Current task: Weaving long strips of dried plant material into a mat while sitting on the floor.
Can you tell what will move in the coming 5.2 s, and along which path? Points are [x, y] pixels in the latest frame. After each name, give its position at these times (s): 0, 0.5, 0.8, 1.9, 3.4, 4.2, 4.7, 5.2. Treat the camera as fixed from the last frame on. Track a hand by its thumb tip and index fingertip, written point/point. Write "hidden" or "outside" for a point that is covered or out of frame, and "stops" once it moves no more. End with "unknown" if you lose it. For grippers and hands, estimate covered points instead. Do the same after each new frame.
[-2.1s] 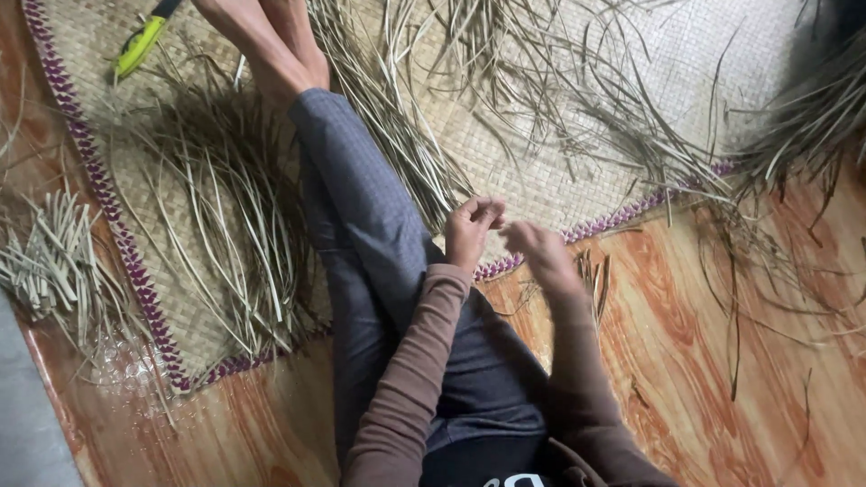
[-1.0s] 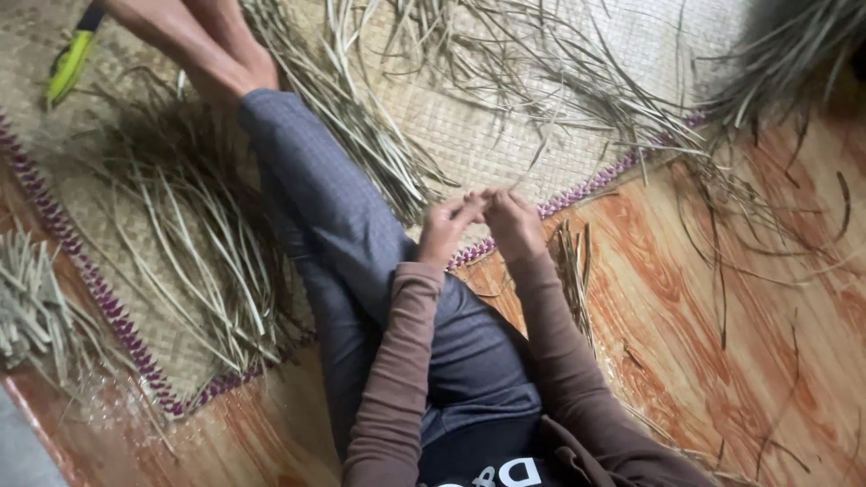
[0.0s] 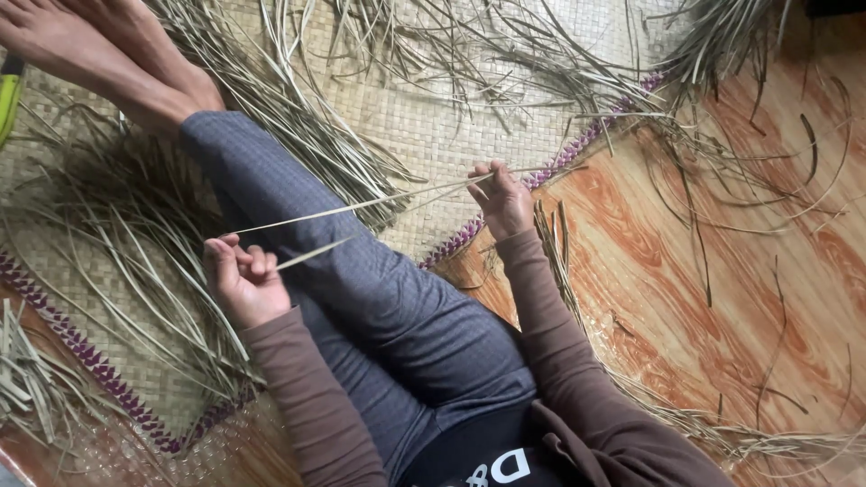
long pale dried strip: [359, 206] [282, 193] [305, 199] [371, 217] [421, 178] [337, 161] hidden hidden
left hand: [208, 243]/[228, 242] [255, 230]/[264, 243] [425, 221]/[421, 215] [253, 258]/[268, 270] [403, 227]/[394, 224] [364, 205]/[367, 203] [379, 202]/[378, 196] [429, 194]/[428, 190]
right hand: [505, 164]/[495, 159] [488, 169]/[505, 157] [438, 267]/[425, 252] [496, 172]/[490, 166] [422, 179]/[411, 150] [317, 145]/[305, 130] [382, 145]/[379, 142] [455, 90]/[470, 75]

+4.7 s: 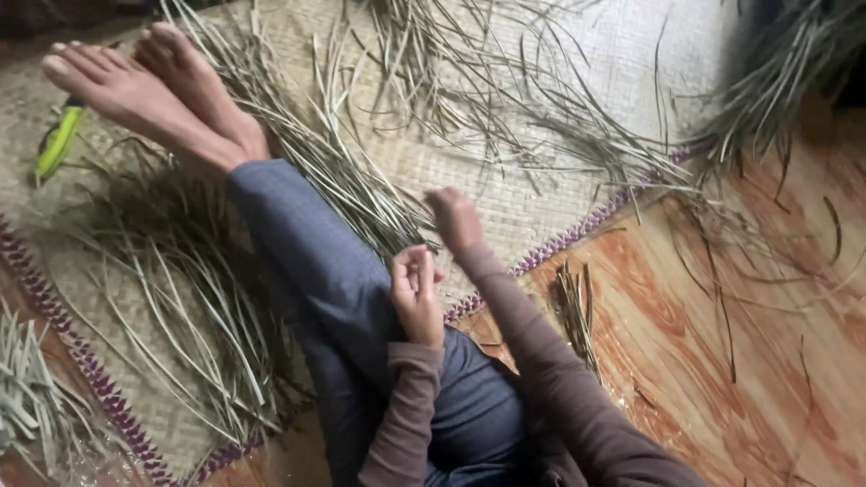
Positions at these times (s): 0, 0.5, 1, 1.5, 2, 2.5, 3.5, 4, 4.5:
loose bunch of thin dried scraps: [616, 146] [616, 146] [618, 141] [652, 186] [652, 173] [646, 155] [650, 180] [677, 185] [725, 238]
left hand: [430, 256]/[428, 250] [471, 250]/[470, 246] [489, 260]/[488, 255] [492, 267]/[494, 260] [496, 268]/[499, 263] [506, 270]/[508, 264] [503, 281]/[504, 277] [499, 284]/[498, 283] [494, 286]/[493, 280]
right hand: [428, 200]/[425, 198] [496, 154]/[511, 141] [547, 135]/[578, 96] [615, 127]/[622, 134] [603, 148]/[645, 115] [529, 93]/[545, 64] [600, 192]/[657, 154] [643, 189]/[658, 177] [690, 252]/[700, 258]

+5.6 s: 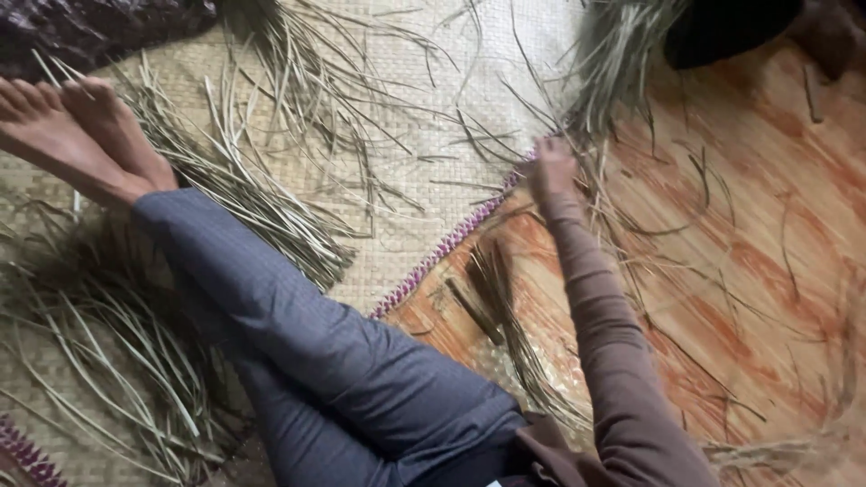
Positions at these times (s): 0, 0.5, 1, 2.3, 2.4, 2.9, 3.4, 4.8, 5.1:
long pale dried strip: hidden hidden hidden [395, 291] [321, 288] [284, 324] [304, 318] [309, 353] [320, 344]
long curved bundle of dried strips: [514, 331] [514, 331] [514, 331] [514, 331] [514, 331] [514, 331] [514, 331] [510, 302] [527, 291]
left hand: [36, 103]/outside [66, 130]/[27, 98] [65, 159]/[55, 120] [325, 262]/[327, 263] [263, 301]/[259, 299] [192, 364]/[190, 348] [236, 329]/[235, 320] [246, 371]/[249, 357] [262, 369]/[266, 361]
right hand: [537, 158]/[536, 137] [531, 149]/[524, 151] [464, 192]/[455, 177] [436, 298]/[435, 300] [446, 276]/[445, 278] [480, 182]/[481, 180] [420, 176]/[417, 177] [498, 290]/[513, 263] [508, 292]/[520, 274]

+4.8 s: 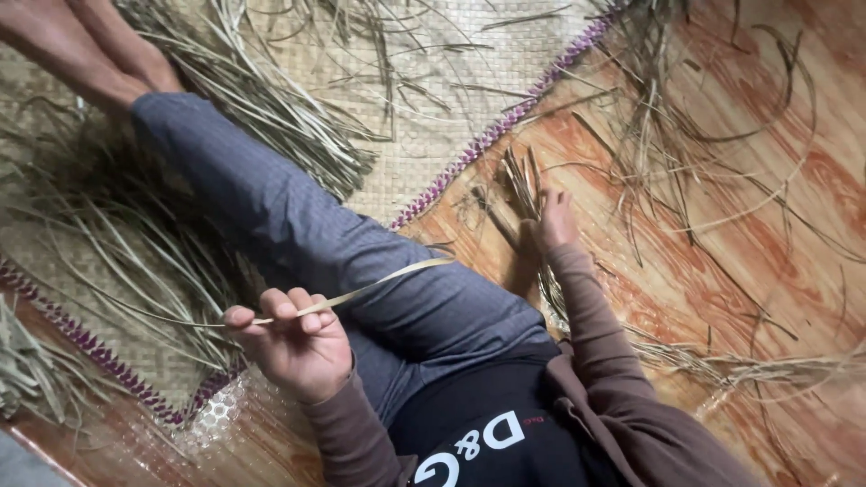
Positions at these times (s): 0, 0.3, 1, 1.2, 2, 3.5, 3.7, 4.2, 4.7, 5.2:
long pale dried strip: [311, 310] [322, 302] [372, 256] [368, 251] [394, 251] [404, 231] [409, 251] [43, 385] [149, 364] hidden
long curved bundle of dried strips: [539, 237] [560, 228] [529, 241] stops
left hand: [243, 330]/[243, 318] [259, 330]/[262, 322] [395, 256]/[392, 248] [391, 251]/[391, 245] [351, 296]/[359, 296] [293, 301]/[290, 297] [309, 321]/[312, 307] [60, 401]/[57, 393] [193, 375]/[200, 380] [177, 373]/[172, 385]
right hand: [525, 221]/[545, 191] [536, 226]/[553, 206] [427, 243]/[421, 234] [424, 238]/[416, 235] [418, 219]/[412, 218] [520, 151]/[508, 149] [519, 159]/[517, 158] [409, 218]/[406, 206] [394, 223]/[388, 217] [393, 237]/[388, 231]

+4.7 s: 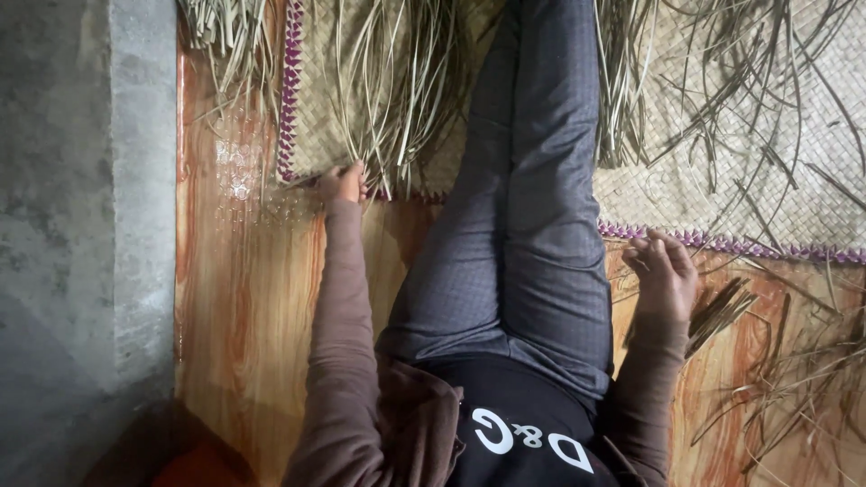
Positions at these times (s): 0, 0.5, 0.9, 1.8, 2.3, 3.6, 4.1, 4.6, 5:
long pale dried strip: hidden hidden hidden hidden [749, 343] [649, 232] [619, 242] [602, 348] [693, 305]
left hand: [360, 162]/[357, 170] [363, 152]/[347, 154] [561, 175]/[559, 163] [732, 276]/[722, 266] [743, 238]/[739, 234] [622, 152]/[612, 156] [473, 133]/[475, 123] [574, 195]/[592, 228] [708, 314]/[696, 314]
right hand: [660, 241]/[655, 232] [641, 247]/[637, 238] [653, 262]/[654, 256] [694, 327]/[696, 324] [794, 415]/[813, 395] [749, 330]/[740, 326] [789, 347]/[772, 343] outside [704, 306]/[702, 302]

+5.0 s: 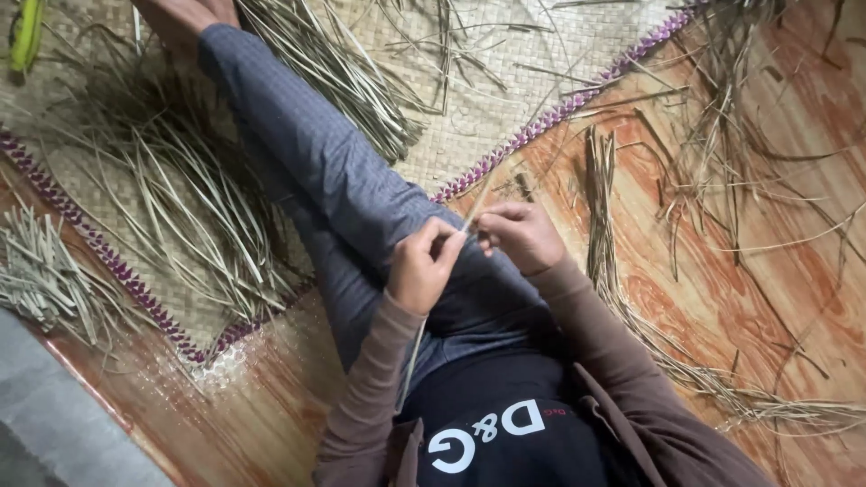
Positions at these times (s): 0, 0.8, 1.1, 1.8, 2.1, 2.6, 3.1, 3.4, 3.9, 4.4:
long pale dried strip: [463, 233] [429, 238] [418, 239] [474, 204] [429, 217] [487, 158] [336, 3] outside hidden hidden
left hand: [464, 238]/[457, 245] [346, 318]/[348, 319] [306, 324]/[308, 329] [313, 272]/[313, 279] [343, 247]/[336, 241] [402, 223]/[398, 226] [405, 216]/[402, 209] [406, 221]/[407, 209] [411, 201]/[418, 199] [435, 159]/[431, 153]
right hand: [481, 220]/[480, 218] [559, 137]/[554, 126] [581, 132]/[575, 122] [658, 125]/[659, 133] [687, 143]/[680, 151] [440, 196]/[427, 183] [337, 19]/outside [286, 38]/[286, 20] [327, 68]/[327, 60] [512, 107]/[513, 99]

